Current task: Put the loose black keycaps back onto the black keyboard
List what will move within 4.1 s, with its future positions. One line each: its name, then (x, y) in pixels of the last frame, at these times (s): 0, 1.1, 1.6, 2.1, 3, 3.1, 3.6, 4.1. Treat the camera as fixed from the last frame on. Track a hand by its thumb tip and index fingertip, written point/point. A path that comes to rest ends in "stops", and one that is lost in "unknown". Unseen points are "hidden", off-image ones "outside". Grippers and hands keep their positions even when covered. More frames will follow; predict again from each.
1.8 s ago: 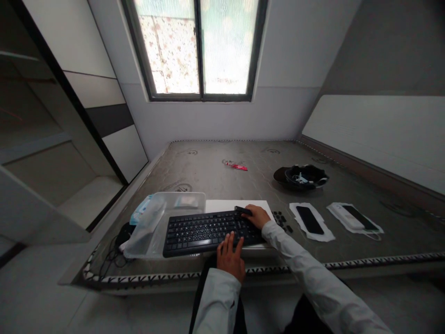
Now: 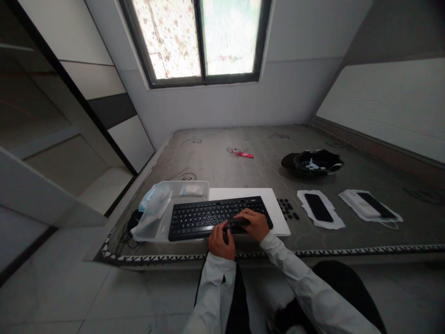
black keycap puller tool: (238, 223) (249, 231) (272, 212) (285, 192) (265, 187) (262, 187) (267, 193) (267, 193)
left hand: (227, 231)/(228, 224) (236, 234)/(238, 231) (241, 235)/(244, 232) (246, 233)/(247, 222) (234, 228)/(234, 215) (232, 228)/(231, 215) stops
right hand: (238, 222)/(234, 219) (245, 233)/(241, 229) (266, 213)/(264, 210) (285, 196)/(287, 196) (268, 193)/(269, 194) (266, 193)/(267, 194) (271, 197)/(272, 196) (270, 199)/(271, 197)

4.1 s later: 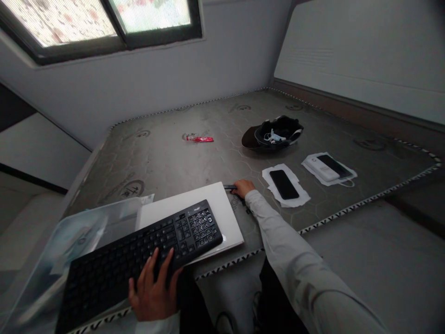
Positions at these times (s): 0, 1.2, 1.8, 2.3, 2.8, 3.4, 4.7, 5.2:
black keycap puller tool: (229, 186) (229, 186) (230, 187) (230, 187) (230, 187) (254, 176) (187, 203) (178, 204)
left hand: (176, 266)/(169, 250) (174, 266)/(169, 250) (173, 267)/(170, 251) (174, 266)/(169, 250) (173, 266)/(169, 251) (179, 271)/(171, 254) (193, 275)/(186, 253) (194, 275)/(186, 253)
right hand: (233, 193)/(234, 189) (232, 192)/(233, 189) (232, 193)/(233, 190) (233, 193)/(233, 190) (233, 194)/(234, 189) (243, 178)/(246, 181) (174, 206)/(182, 213) (167, 210)/(177, 213)

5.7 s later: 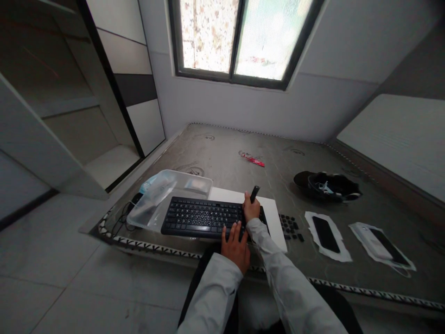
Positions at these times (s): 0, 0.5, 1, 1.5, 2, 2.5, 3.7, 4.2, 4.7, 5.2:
black keycap puller tool: (254, 195) (251, 202) (265, 199) (257, 204) (307, 212) (290, 209) (278, 208) (279, 208) (279, 208) (294, 206)
right hand: (247, 193)/(245, 202) (244, 198)/(244, 207) (254, 198)/(255, 203) (252, 208)/(252, 208) (300, 215)/(298, 212) (283, 216)/(285, 214) (276, 215)/(277, 214) (276, 215)/(278, 215) (277, 216)/(278, 215) (291, 206)/(290, 209)

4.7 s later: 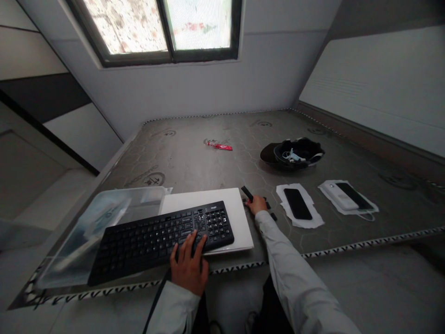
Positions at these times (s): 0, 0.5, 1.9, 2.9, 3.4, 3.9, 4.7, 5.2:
black keycap puller tool: (248, 194) (259, 189) (208, 204) (190, 213) (218, 203) (209, 204) (206, 203) (205, 205)
left hand: (202, 256)/(206, 236) (202, 257)/(205, 237) (202, 269)/(201, 243) stops
right hand: (247, 204)/(249, 202) (255, 191)/(257, 194) (198, 203)/(202, 213) (180, 217)/(190, 225) (209, 197)/(209, 210) (198, 205)/(203, 216) (197, 201)/(200, 212) (194, 205)/(199, 213)

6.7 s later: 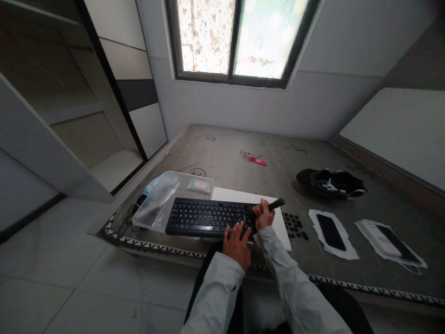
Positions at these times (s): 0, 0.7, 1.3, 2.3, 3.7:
black keycap puller tool: (275, 205) (267, 200) (268, 212) (298, 212) (281, 214)
left hand: (249, 249)/(251, 229) (249, 249)/(251, 229) (249, 249)/(252, 229) (246, 245)/(252, 228) (248, 239)/(254, 226)
right hand: (263, 199)/(263, 210) (259, 198)/(260, 207) (258, 214)/(262, 213) (292, 214)/(294, 211) (281, 221)/(281, 217)

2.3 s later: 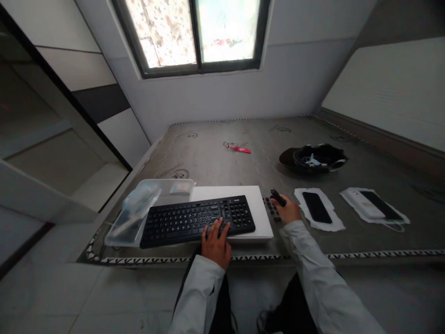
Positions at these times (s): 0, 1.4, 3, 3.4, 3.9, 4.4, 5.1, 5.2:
black keycap puller tool: (278, 198) (266, 202) (303, 196) (277, 199) (242, 197) (243, 197) (238, 199) (238, 198)
right hand: (272, 201)/(274, 197) (267, 209)/(267, 205) (295, 193)/(290, 199) (269, 195)/(263, 205) (236, 194)/(233, 205) (234, 195)/(234, 201) stops

